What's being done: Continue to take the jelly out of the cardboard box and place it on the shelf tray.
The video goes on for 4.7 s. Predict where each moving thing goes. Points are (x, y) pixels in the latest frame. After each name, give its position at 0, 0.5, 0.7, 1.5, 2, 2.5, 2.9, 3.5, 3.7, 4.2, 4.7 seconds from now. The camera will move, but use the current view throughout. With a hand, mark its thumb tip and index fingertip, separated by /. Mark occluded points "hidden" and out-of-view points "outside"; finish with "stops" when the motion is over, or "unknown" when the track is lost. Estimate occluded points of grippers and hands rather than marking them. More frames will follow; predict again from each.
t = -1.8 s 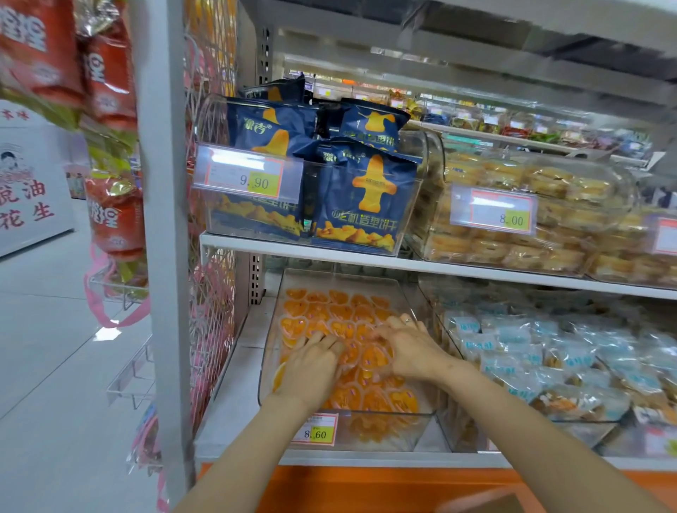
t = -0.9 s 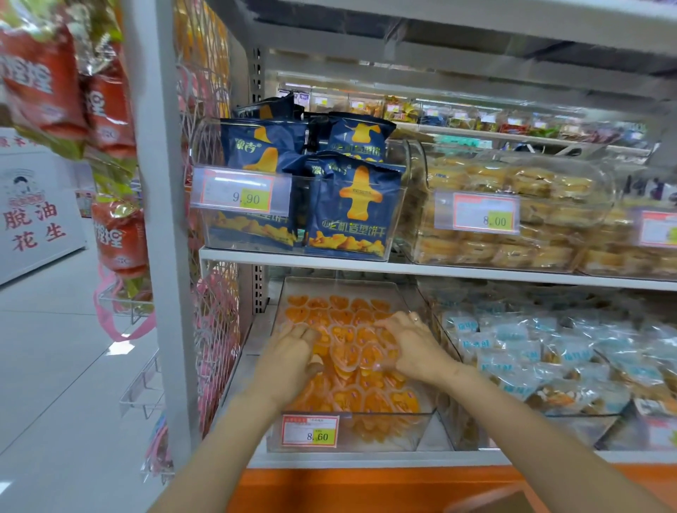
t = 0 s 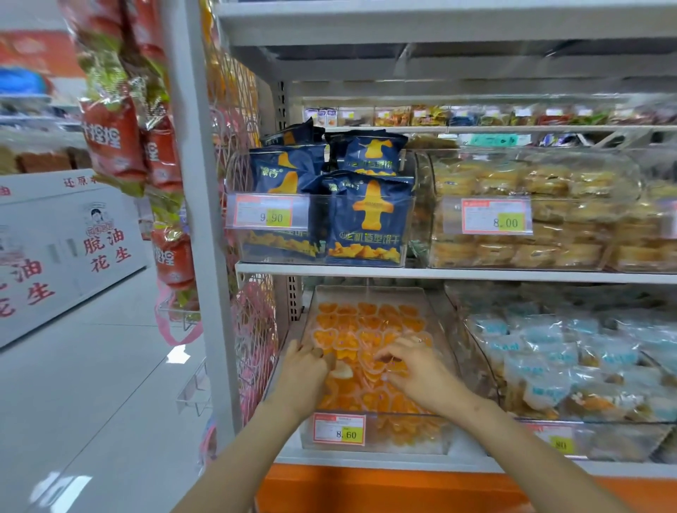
orange heart-shaped jelly cup: (338, 369) (318, 376) (316, 364) (341, 386) (340, 388) (339, 389) (344, 384) (294, 348) (295, 347) (333, 355) (333, 373)
orange heart-shaped jelly cup: hidden hidden (370, 349) (429, 354) (403, 354) (420, 353) (386, 341) (347, 356) (346, 357) hidden hidden
left hand: (330, 377)/(333, 351) (315, 355)/(320, 356) (306, 340)/(314, 334) (332, 364)/(334, 363) (392, 361)/(385, 373) (356, 375)/(336, 349) (366, 408)/(339, 374) (320, 363)/(308, 341) (314, 357)/(305, 334) (350, 373)/(346, 331) (342, 399)/(344, 349)
right hand: (379, 372)/(369, 355) (337, 368)/(331, 361) (367, 352)/(362, 337) (430, 344)/(414, 341) (393, 370)/(397, 336) (407, 367)/(414, 325) (376, 353)/(379, 319) (338, 370)/(342, 332) (338, 367)/(344, 333) (337, 351)/(337, 346) (345, 371)/(343, 364)

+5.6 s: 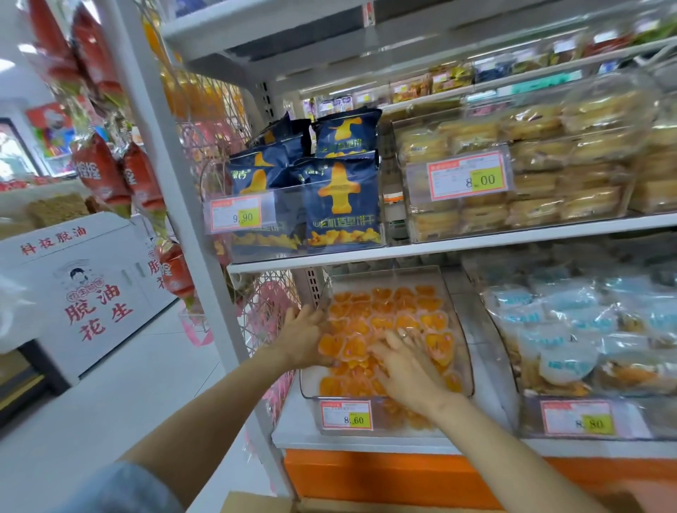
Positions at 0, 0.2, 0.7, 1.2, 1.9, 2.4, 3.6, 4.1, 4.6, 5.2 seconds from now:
handful of orange jelly cups: hidden hidden hidden hidden hidden hidden outside outside (347, 335) (358, 312)
handful of orange jelly cups: hidden hidden hidden hidden hidden hidden outside outside (397, 352) (402, 310)
left hand: (342, 362)/(339, 329) (339, 362)/(341, 325) (343, 363)/(352, 339) (347, 366)/(354, 337) (381, 354)/(384, 329) (368, 374)/(376, 360) outside outside (347, 356)/(353, 326) (358, 326)/(353, 297)
right hand: (375, 361)/(361, 339) (368, 361)/(356, 336) (369, 359)/(354, 335) (404, 360)/(409, 333) (417, 398)/(416, 365) (400, 359)/(391, 348) outside outside (398, 361)/(389, 341) (401, 324)/(407, 301)

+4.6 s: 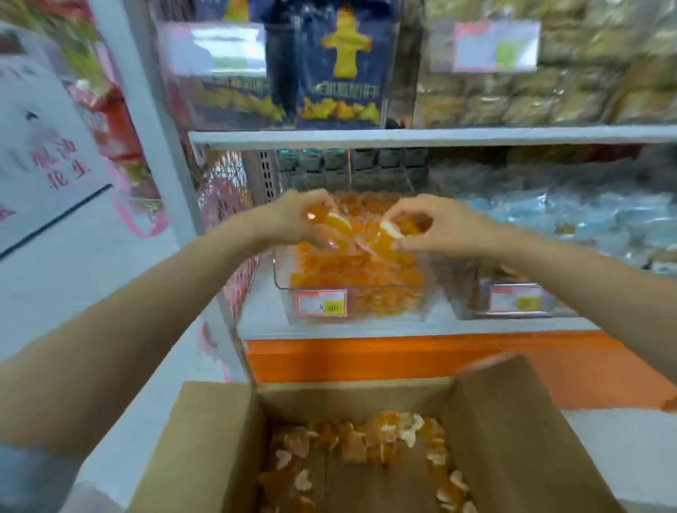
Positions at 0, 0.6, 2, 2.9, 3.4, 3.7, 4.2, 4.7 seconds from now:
handful of orange jelly cups: (387, 237) (373, 212) hidden hidden hidden hidden hidden hidden
orange heart-shaped jelly cup: hidden hidden (371, 255) (355, 257) (375, 253) (362, 250) (361, 253) (357, 253)
orange heart-shaped jelly cup: hidden hidden hidden (402, 261) (413, 241) (414, 247) (410, 263) (411, 262)
left hand: (329, 246)/(334, 218) (328, 226)/(322, 198) (384, 264)/(366, 237) (371, 257)/(348, 241) (391, 260)/(371, 247) (379, 253)/(361, 241) (377, 254)/(355, 239) (372, 263)/(360, 241)
right hand: (387, 246)/(381, 227) (373, 225)/(378, 204) (416, 269)/(426, 270) (389, 274)/(387, 246) (402, 258)/(398, 227) (404, 264)/(411, 232) (429, 264)/(427, 264) (420, 271)/(428, 275)

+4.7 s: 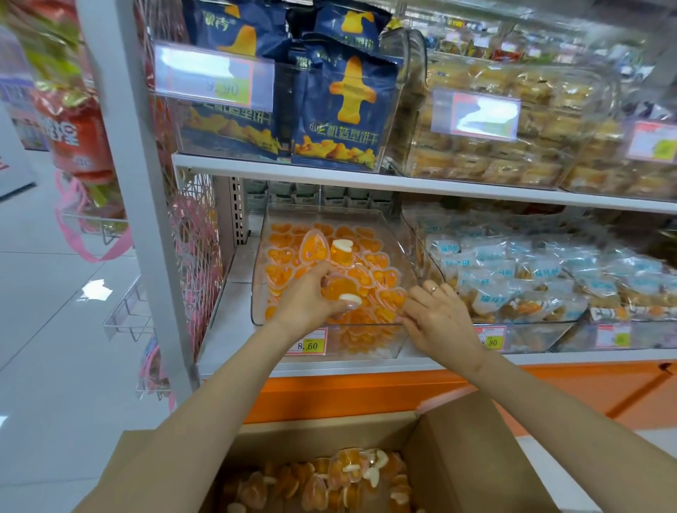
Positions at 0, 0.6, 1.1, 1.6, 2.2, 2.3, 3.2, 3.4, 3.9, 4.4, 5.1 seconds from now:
orange heart-shaped jelly cup: (342, 292) (377, 283) (374, 284) (380, 287) (366, 301) (366, 301) hidden hidden hidden hidden hidden
orange heart-shaped jelly cup: (342, 252) (342, 252) (342, 252) (342, 252) (342, 252) (342, 252) (371, 249) (367, 280) (342, 291) (358, 275) (352, 263)
left hand: (357, 303)/(345, 279) (371, 308)/(386, 272) (362, 286)/(369, 276) (340, 258)/(341, 261) (328, 265)/(331, 267) (327, 265)/(331, 266) (383, 239)/(376, 240) (373, 260)/(375, 274) (341, 283)/(336, 289) (300, 241)/(292, 232) (344, 264)/(340, 272)
right hand: (401, 312)/(408, 315) (367, 299)/(379, 272) (375, 303)/(370, 263) (369, 303)/(372, 261) (360, 309)/(355, 278) (361, 310)/(356, 280) (380, 268)/(378, 217) (361, 283)/(359, 263) (352, 302)/(336, 254) (345, 291)/(347, 252) (345, 267)/(367, 254)

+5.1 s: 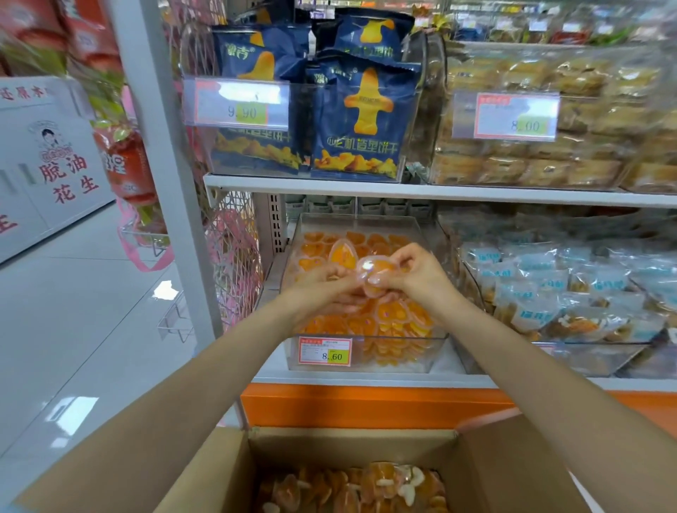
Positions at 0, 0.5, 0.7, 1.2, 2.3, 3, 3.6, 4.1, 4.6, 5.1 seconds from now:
orange heart-shaped jelly cup: (376, 274) (354, 307) (362, 313) (361, 307) hidden hidden hidden hidden hidden hidden
orange heart-shaped jelly cup: (343, 255) (343, 255) (343, 255) (343, 255) (342, 251) (312, 298) (316, 302) hidden hidden hidden
handful of orange jelly cups: hidden hidden hidden hidden hidden hidden hidden outside (347, 498) outside
handful of orange jelly cups: hidden hidden hidden hidden hidden hidden hidden (388, 504) (382, 481) (377, 491)
left hand: (366, 275)/(363, 283) (345, 287)/(345, 295) (348, 293)/(352, 296) (340, 295)/(344, 294) (323, 242)/(325, 241) (320, 303)/(320, 307) (327, 310)/(321, 301) (347, 445)/(335, 439) outside/(344, 474) outside/(352, 493)
right hand: (369, 278)/(391, 265) (389, 281)/(386, 283) (372, 308)/(383, 298) (345, 328)/(365, 300) (361, 292)/(376, 295) (357, 320)/(356, 295) (358, 322)/(362, 300) (375, 431)/(375, 427) outside/(375, 462) outside/(376, 481)

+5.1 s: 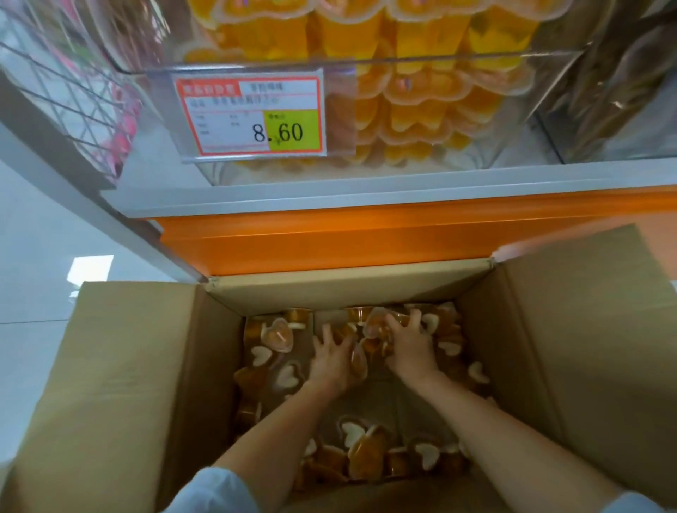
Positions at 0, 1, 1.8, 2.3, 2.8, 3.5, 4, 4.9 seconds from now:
handful of orange jelly cups: (352, 354) (346, 387) outside outside outside hidden hidden hidden
handful of orange jelly cups: (382, 328) (472, 356) outside outside hidden hidden hidden hidden
left hand: (358, 376)/(353, 329) (392, 457)/(369, 315) outside outside outside outside outside outside
right hand: (390, 356)/(380, 317) (443, 356)/(426, 284) outside outside outside outside outside outside

